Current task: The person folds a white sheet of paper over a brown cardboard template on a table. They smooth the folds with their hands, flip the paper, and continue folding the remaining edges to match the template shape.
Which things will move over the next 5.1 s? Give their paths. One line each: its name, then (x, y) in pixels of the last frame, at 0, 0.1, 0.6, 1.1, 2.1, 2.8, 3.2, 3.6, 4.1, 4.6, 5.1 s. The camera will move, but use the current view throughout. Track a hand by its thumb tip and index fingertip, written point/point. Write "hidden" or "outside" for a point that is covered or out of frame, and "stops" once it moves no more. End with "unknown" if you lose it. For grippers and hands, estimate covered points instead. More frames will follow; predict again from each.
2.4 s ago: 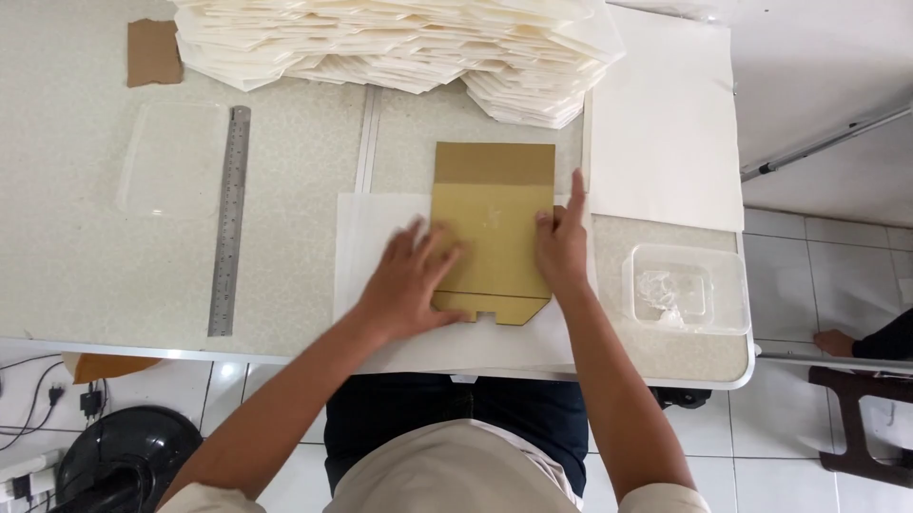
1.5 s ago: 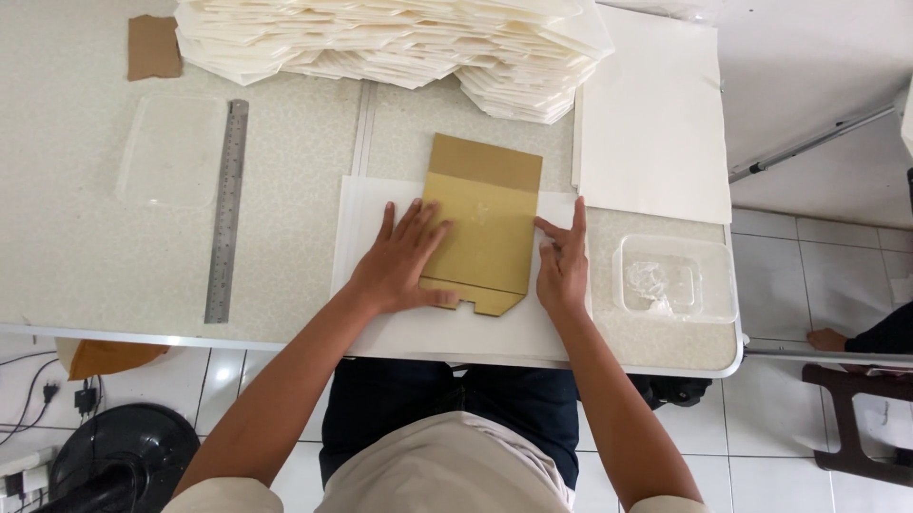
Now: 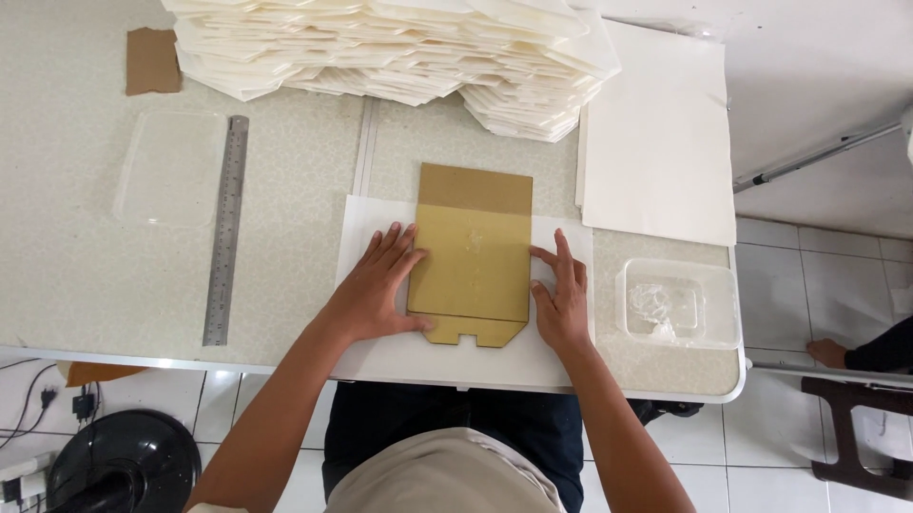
brown cardboard template: (472, 254) (472, 252) (472, 250) (491, 257) stops
white sheet of paper: (459, 349) (459, 349) (459, 349) (459, 349) (402, 296) (474, 315) (474, 319) (475, 309) (478, 314) (479, 319) (482, 304)
left hand: (432, 333)/(427, 257) (428, 343)/(429, 258) (427, 344)/(428, 259) (426, 346)/(428, 260) (381, 270)/(370, 263) (470, 277)/(466, 273) (475, 281)/(468, 280) (485, 286)/(469, 214) (493, 301)/(477, 229) (492, 309)/(483, 241) (507, 354)/(478, 270)
right hand: (541, 289)/(560, 233) (541, 288)/(559, 232) (538, 289)/(555, 233) (535, 291)/(552, 236) (530, 302)/(547, 240) (528, 303)/(540, 243) (526, 303)/(539, 243) (528, 302)/(539, 242) (530, 301)/(540, 244) (533, 299)/(542, 241) (531, 294)/(534, 245)

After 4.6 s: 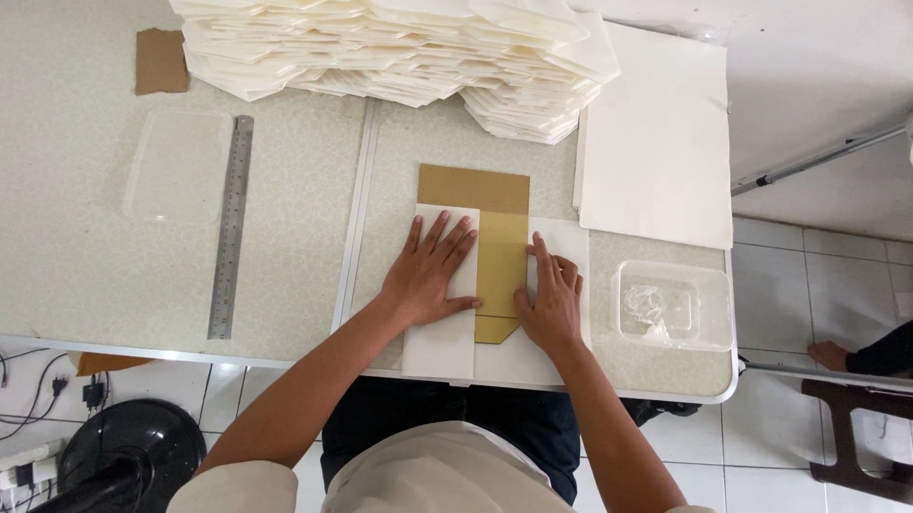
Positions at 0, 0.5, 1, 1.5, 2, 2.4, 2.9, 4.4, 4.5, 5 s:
white sheet of paper: (469, 312) (473, 297) (470, 295) (471, 297) (472, 296) (472, 294) (471, 285) (473, 293) stops
left hand: (484, 303)/(476, 235) (498, 348)/(470, 264) (467, 341)/(459, 313) (468, 341)/(466, 327) (472, 347)/(469, 334) (475, 332)/(476, 313) (469, 317)/(475, 296) (465, 348)/(474, 237) (464, 357)/(475, 242) (455, 353)/(474, 234)
right hand: (526, 294)/(536, 236) (524, 289)/(529, 240) (525, 289)/(529, 239) (524, 289)/(527, 240) (524, 291)/(524, 238) (533, 310)/(526, 243) (537, 310)/(523, 248) (538, 310)/(529, 243) (539, 309)/(528, 244) (667, 302)/(707, 265)

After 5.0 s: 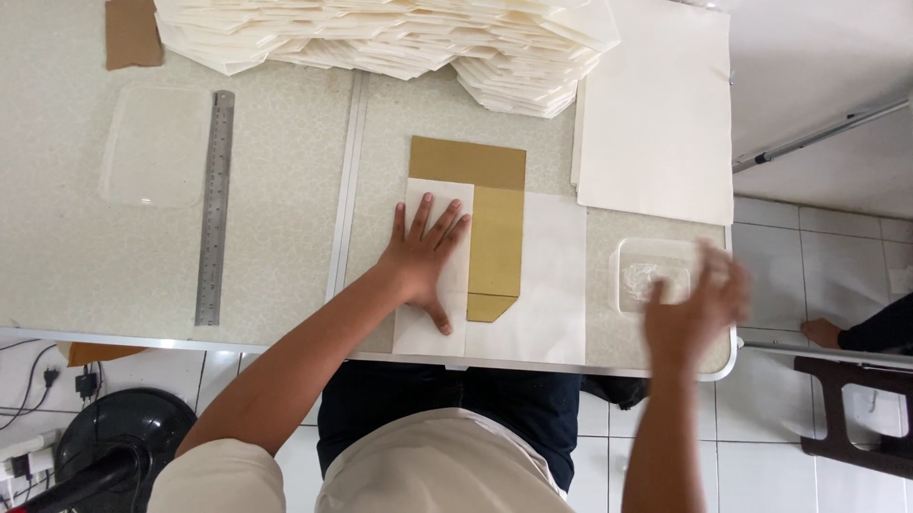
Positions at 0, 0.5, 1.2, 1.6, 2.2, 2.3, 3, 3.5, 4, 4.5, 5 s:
clear plastic glue container: (668, 281) (643, 253) (641, 250) (645, 251) (644, 246) (643, 247) (645, 246) (645, 238) (644, 239) (643, 243) (640, 249)
right hand: (662, 284)/(703, 245) (672, 275)/(666, 246) (653, 293)/(627, 268) (654, 295)/(625, 269) (642, 292)/(608, 264) (642, 291)/(608, 264) (642, 289)/(608, 265) (639, 285)/(621, 252) (634, 282)/(611, 259) stops

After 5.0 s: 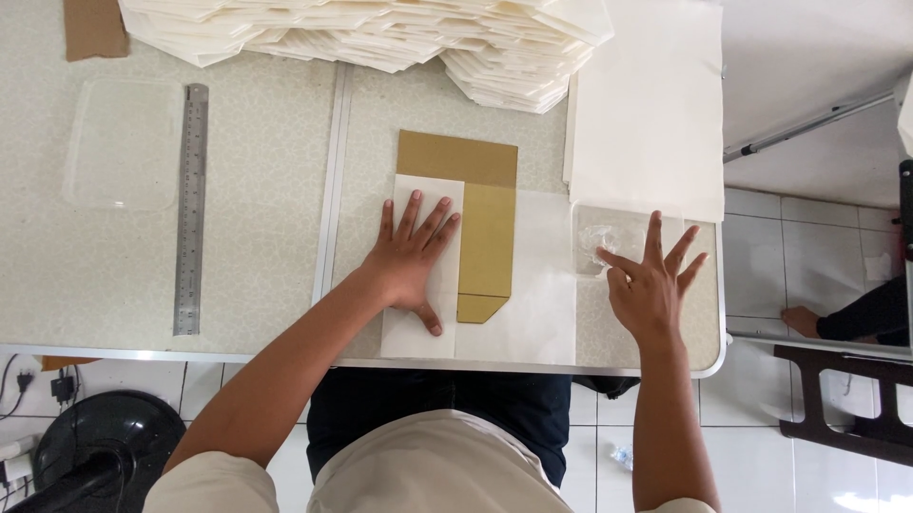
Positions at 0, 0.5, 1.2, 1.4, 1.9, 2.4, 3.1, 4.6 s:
right hand: (621, 277)/(597, 254) (617, 268)/(613, 246) (610, 266)/(609, 242) (606, 265)/(603, 233) (602, 257)/(599, 257) (623, 273)/(600, 259) (635, 281)/(605, 255) (665, 265)/(617, 242)

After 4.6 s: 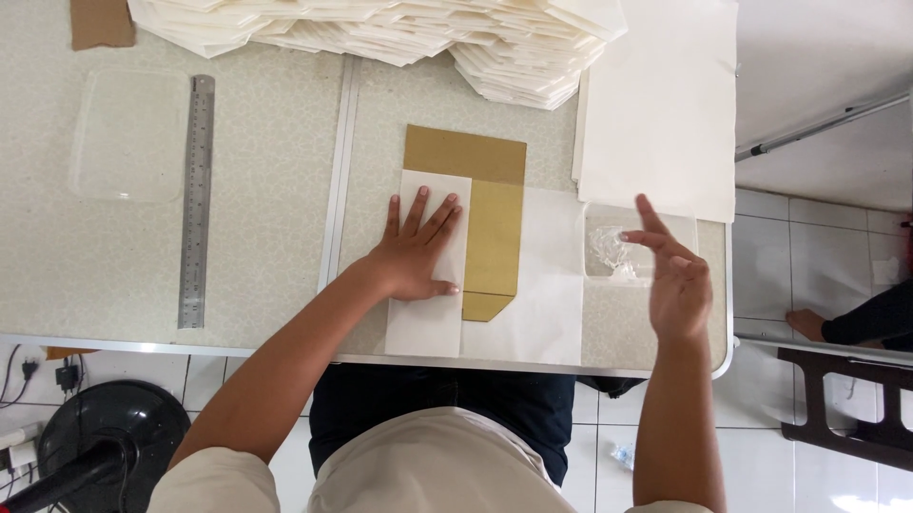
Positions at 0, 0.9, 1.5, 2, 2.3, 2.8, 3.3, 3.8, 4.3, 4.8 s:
left hand: (458, 291)/(461, 212) (459, 302)/(446, 187) stops
right hand: (672, 261)/(623, 237) (455, 244)/(456, 216) (452, 252)/(469, 215) (431, 224)/(461, 182) (441, 256)/(462, 206) (423, 238)/(460, 184) (426, 281)/(463, 226) (419, 231)/(460, 173) (624, 277)/(604, 258) (619, 277)/(610, 267)

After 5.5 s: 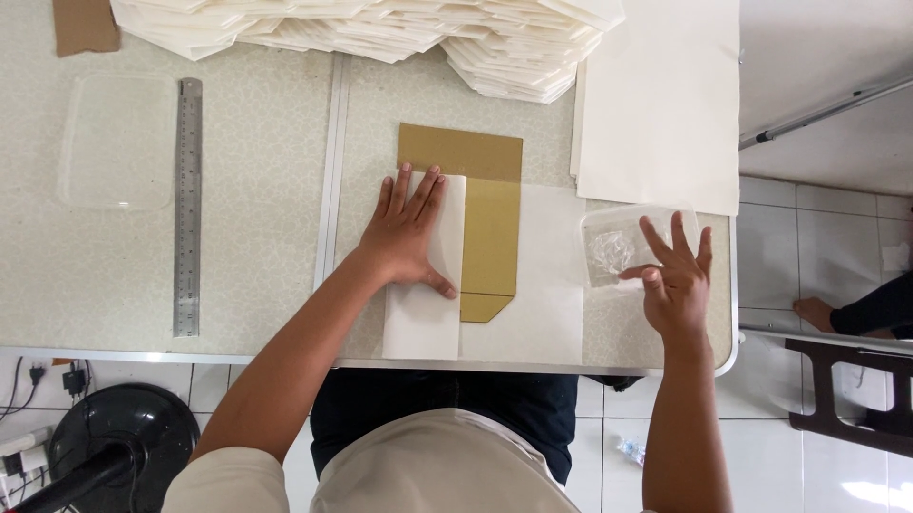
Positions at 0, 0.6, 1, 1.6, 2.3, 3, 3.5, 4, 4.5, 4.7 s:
clear plastic glue container: (641, 245) (655, 233) (656, 233) (653, 242) stops
right hand: (642, 275)/(618, 278) (631, 275)/(620, 254) (634, 278)/(619, 251) (637, 280)/(629, 265) (649, 270)/(645, 275) (634, 275)/(649, 282) (732, 264)/(650, 259) (494, 302)/(484, 238) (444, 295)/(460, 244) (450, 309)/(456, 265)

